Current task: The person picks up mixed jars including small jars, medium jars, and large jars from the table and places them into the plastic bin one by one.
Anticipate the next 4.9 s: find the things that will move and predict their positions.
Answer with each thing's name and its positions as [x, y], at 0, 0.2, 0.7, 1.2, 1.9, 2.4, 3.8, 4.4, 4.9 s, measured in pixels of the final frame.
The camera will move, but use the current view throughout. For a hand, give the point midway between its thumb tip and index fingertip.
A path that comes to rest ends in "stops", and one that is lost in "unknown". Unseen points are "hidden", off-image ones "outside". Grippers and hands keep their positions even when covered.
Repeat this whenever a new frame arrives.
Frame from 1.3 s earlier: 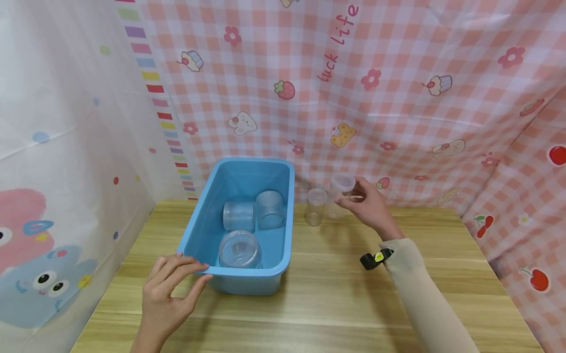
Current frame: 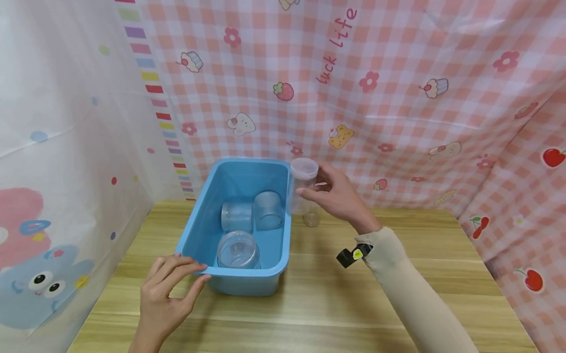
tall clear plastic jar with lid: [302, 186] [296, 186] [275, 198] [254, 245] stops
right hand: [297, 178] [291, 178] [273, 189] [272, 192] [287, 184] [297, 185] [312, 194] [311, 202] [313, 202]

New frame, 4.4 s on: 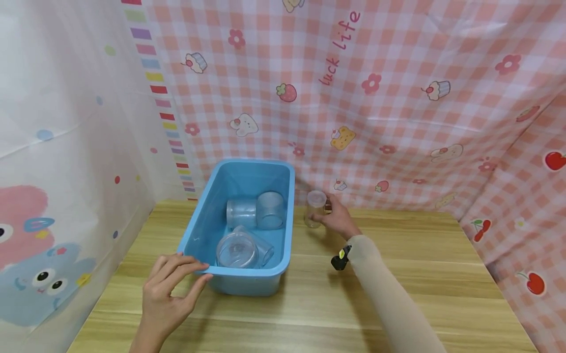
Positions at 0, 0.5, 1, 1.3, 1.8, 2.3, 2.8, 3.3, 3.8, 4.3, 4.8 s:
slim clear plastic jar with lid: [315, 209] [315, 209] [317, 208] [316, 207] [320, 201] [326, 194] [333, 184] [335, 176] [326, 168] [311, 173] [284, 180]
right hand: [313, 203] [314, 203] [314, 203] [315, 201] [317, 198] [319, 192] [313, 186] [310, 181] [301, 177] [287, 173] [267, 180]

